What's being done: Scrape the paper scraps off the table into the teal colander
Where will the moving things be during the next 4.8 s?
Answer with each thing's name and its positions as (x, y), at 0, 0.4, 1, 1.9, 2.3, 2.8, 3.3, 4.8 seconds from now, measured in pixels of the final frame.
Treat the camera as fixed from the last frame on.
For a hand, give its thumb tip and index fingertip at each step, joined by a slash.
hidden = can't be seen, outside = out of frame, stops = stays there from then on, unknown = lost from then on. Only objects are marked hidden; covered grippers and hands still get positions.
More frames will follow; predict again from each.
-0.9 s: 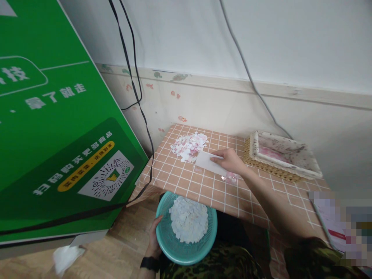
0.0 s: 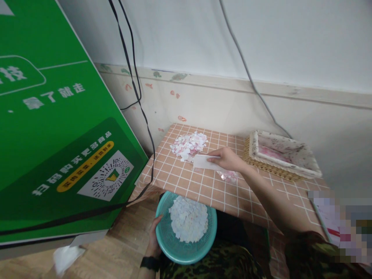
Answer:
white scraper card: (207, 163) (207, 165) (216, 169) (207, 174) (218, 165) (215, 164) (208, 159) (207, 157)
right hand: (211, 159)/(206, 159) (211, 161)/(205, 161) (221, 166)/(216, 163) (214, 182)/(210, 174) (223, 162)/(220, 157) (219, 159)/(215, 157) (213, 155)/(211, 159) (212, 153)/(209, 155)

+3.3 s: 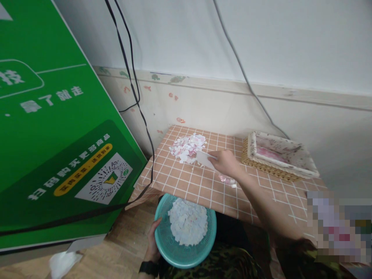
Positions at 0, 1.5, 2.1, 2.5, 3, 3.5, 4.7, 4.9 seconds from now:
white scraper card: (207, 160) (206, 159) (204, 165) (201, 164) (197, 163) (200, 159) (196, 171) (198, 166)
right hand: (211, 157)/(210, 160) (211, 155)/(208, 156) (208, 162)/(204, 163) (208, 162)/(202, 161) (206, 162)/(200, 161) (205, 158)/(200, 157) (204, 178)/(199, 173) (205, 173)/(201, 168)

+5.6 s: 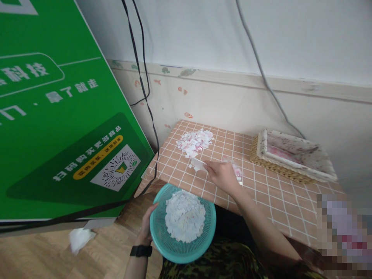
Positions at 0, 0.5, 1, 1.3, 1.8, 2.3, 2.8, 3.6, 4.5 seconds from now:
white scraper card: (200, 166) (197, 166) (197, 166) (195, 164) (191, 161) (196, 157) (193, 155) (202, 157) (206, 156)
right hand: (208, 167)/(203, 163) (205, 168)/(200, 166) (206, 166)/(205, 168) (203, 164)/(202, 166) (197, 162)/(196, 164) (203, 156)/(199, 156) (200, 153)/(195, 154) (208, 151)/(204, 155) (212, 151)/(211, 154)

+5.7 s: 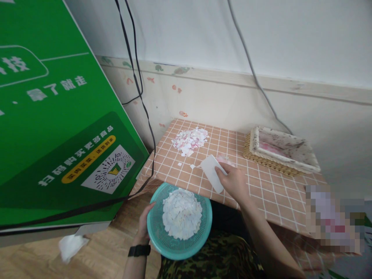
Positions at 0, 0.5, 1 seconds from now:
right hand: (219, 167)/(216, 163) (216, 169)/(212, 168) (219, 176)/(215, 174)

